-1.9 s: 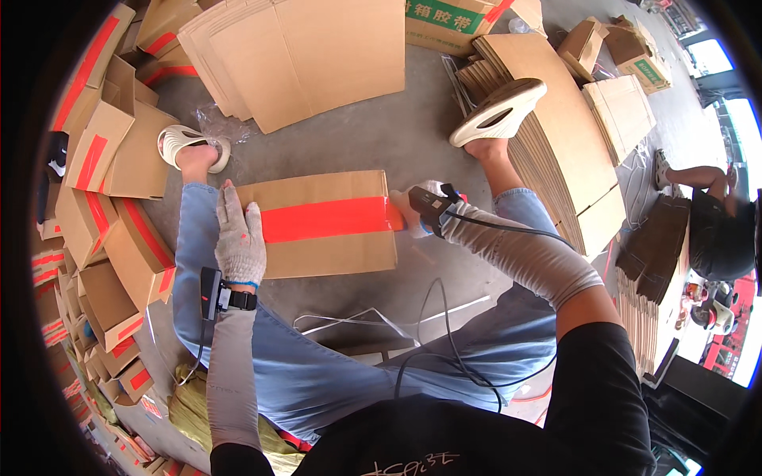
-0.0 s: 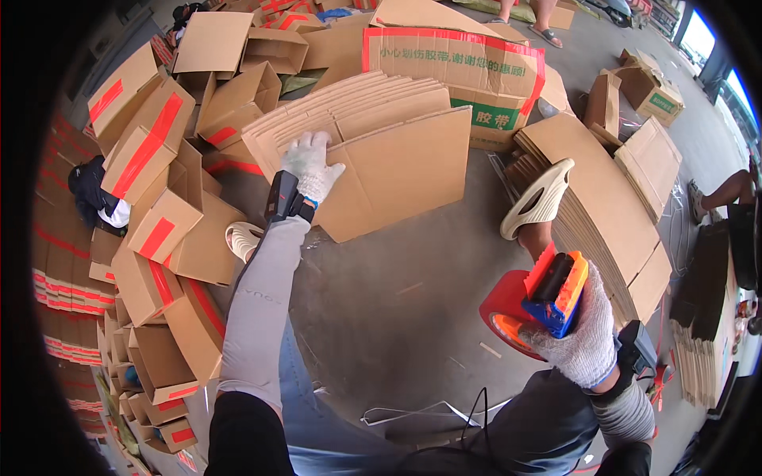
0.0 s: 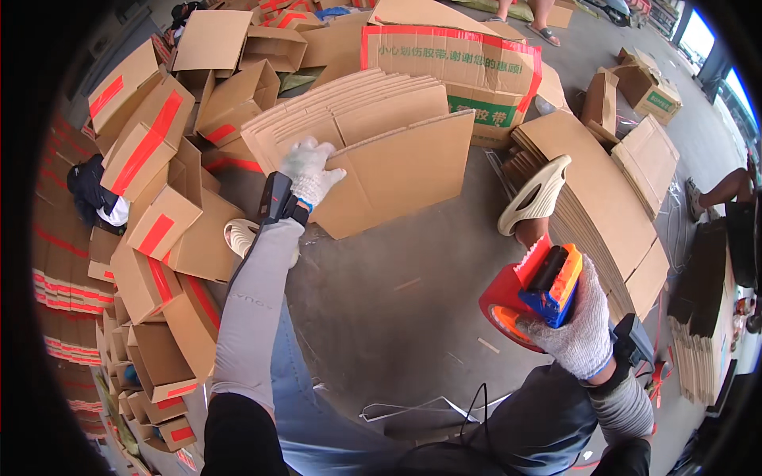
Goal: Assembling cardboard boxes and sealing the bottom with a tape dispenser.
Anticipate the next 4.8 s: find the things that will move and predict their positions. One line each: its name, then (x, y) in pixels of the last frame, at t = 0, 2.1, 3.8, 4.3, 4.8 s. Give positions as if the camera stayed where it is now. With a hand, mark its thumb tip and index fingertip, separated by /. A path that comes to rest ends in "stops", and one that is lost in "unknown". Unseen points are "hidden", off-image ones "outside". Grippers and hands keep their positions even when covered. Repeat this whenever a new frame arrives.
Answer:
red and blue tape dispenser: (533, 295) (430, 316) (450, 313) (418, 321) (392, 323)
cardboard box: (395, 174) (406, 323) (416, 332) (396, 347) (436, 309)
left hand: (335, 174)/(322, 153) (355, 326)/(338, 295) (357, 294)/(412, 284) (352, 307)/(375, 299) (357, 306)/(345, 305)
right hand: (517, 324)/(553, 258) (428, 342)/(436, 283) (465, 341)/(453, 285) (445, 351)/(429, 296) (415, 349)/(403, 300)

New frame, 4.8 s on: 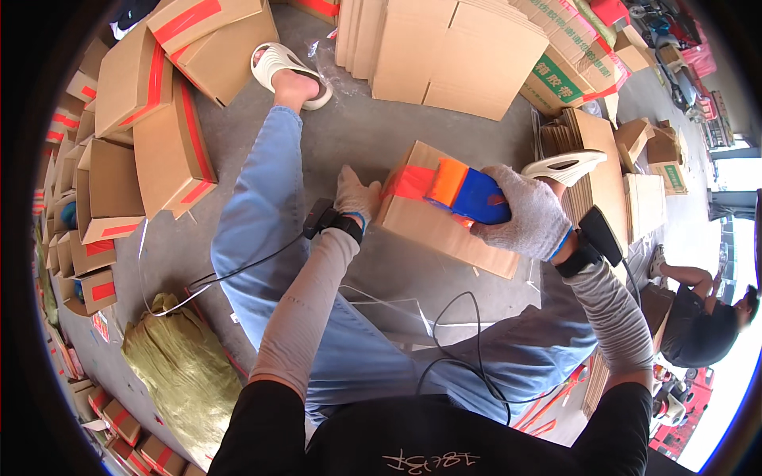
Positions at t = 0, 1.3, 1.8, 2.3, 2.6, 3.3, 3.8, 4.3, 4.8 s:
red and blue tape dispenser: (464, 193) (488, 247) (496, 259) (574, 145) hidden (569, 225) (609, 223) (509, 227) (501, 228)
cardboard box: (450, 214) (437, 212) (439, 228) (306, 100) hidden hidden hidden hidden hidden
cardboard box: (456, 57) (456, 57) (456, 57) (461, 56) (463, 55) (470, 53) (498, 136) (442, 228) (416, 218)
left hand: (380, 176)/(360, 172) (400, 158)/(381, 143) (397, 205)/(379, 176) (196, 225)/(166, 148) (106, 66)/(117, 62) (415, 19)/outside (419, 115)/(422, 98) (385, 169)/(377, 123) (357, 178)/(334, 153)
right hand: (479, 227)/(483, 177) (490, 252)/(493, 240) (472, 254)/(496, 241) (507, 135)/(579, 117) unknown

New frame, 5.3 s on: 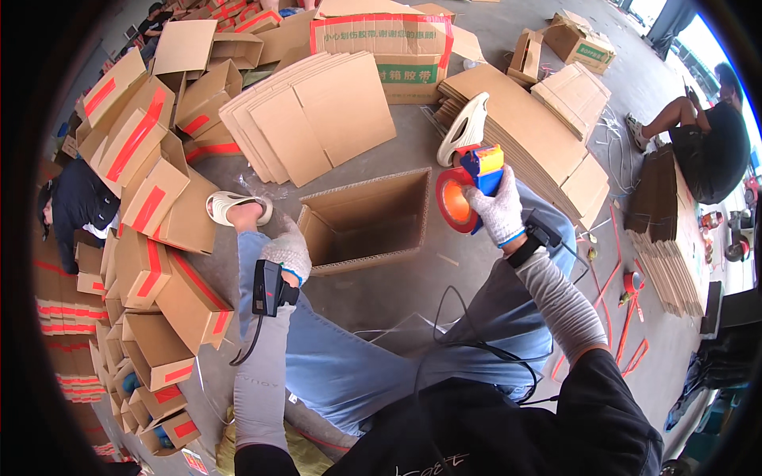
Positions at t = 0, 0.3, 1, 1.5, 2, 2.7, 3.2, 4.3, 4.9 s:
red and blue tape dispenser: (469, 187) (437, 168) (412, 201) (449, 189) (423, 220) (411, 191) (382, 201) (360, 206) (462, 228)
cardboard box: (363, 221) (368, 215) (370, 222) (367, 217) (373, 219) (364, 231) (334, 246) (394, 230) (384, 234)
left hand: (246, 206)/(260, 209) (277, 199)/(278, 189) (332, 245)/(317, 230) (365, 253)/(338, 260) (349, 199)/(337, 170) (366, 215)/(342, 192) (333, 215)/(355, 200) (346, 208)/(317, 188) (340, 214)/(321, 190)
right hand: (457, 187)/(478, 166) (442, 185)/(443, 145) (420, 200)/(422, 178) (467, 183)/(465, 161) (431, 244)/(430, 193) (426, 201)/(408, 158) (400, 211)/(382, 175) (382, 220)/(375, 190) (474, 237)/(465, 212)

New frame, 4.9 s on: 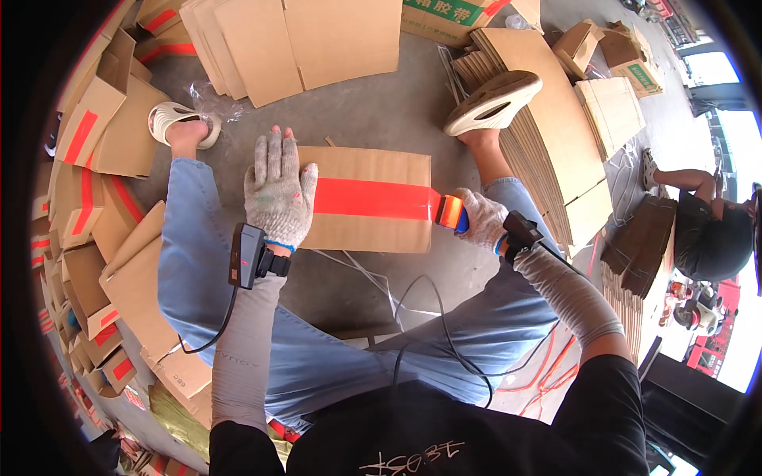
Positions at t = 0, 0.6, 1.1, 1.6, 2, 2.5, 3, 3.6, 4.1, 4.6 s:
red and blue tape dispenser: (450, 212) (452, 204) (478, 215) (433, 180) hidden (460, 242) (377, 284) (381, 272) (380, 142) (460, 179)
cardboard box: (355, 199) (366, 194) (376, 194) (289, 202) hidden hidden hidden hidden hidden hidden
cardboard box: hidden hidden hidden hidden hidden hidden (177, 418) (174, 363) hidden (310, 197)
left hand: (305, 167)/(286, 130) (325, 155)/(305, 119) (327, 177)/(295, 136) (232, 327)/(178, 281) unknown
right hand: (460, 226)/(460, 195) (483, 95)/(484, 93) (456, 120)/(467, 113) (394, 197)/(424, 161) unknown

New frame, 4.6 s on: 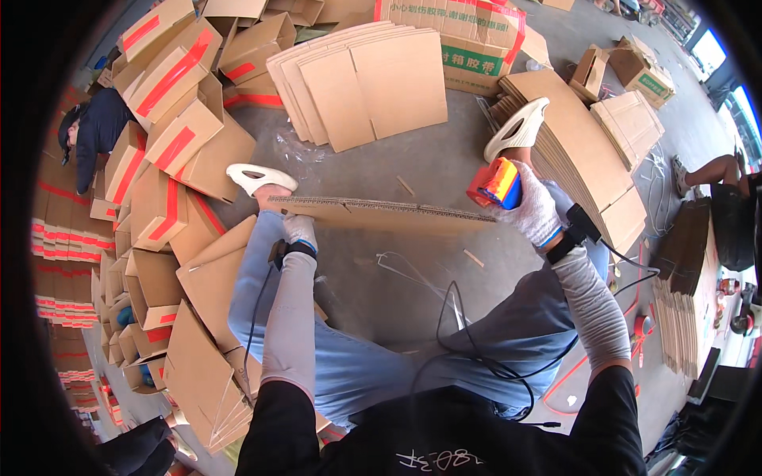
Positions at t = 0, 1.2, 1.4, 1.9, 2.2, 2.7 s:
red and blue tape dispenser: (495, 186) (468, 155) (451, 184) (428, 193) (434, 190) (417, 236)
cardboard box: (383, 214) (395, 199) (351, 214) (361, 212) (352, 213) (353, 213)
left hand: (304, 210)/(302, 205) (293, 201)/(291, 184) (308, 225)/(297, 199) (350, 215)/(333, 222) (343, 209)/(332, 221) (326, 156)/(315, 133)
right hand: (486, 202)/(506, 158) (432, 188)/(457, 163) (442, 186)/(471, 175) (432, 215)/(444, 164) (436, 205)/(451, 158) (422, 263)/(422, 206)

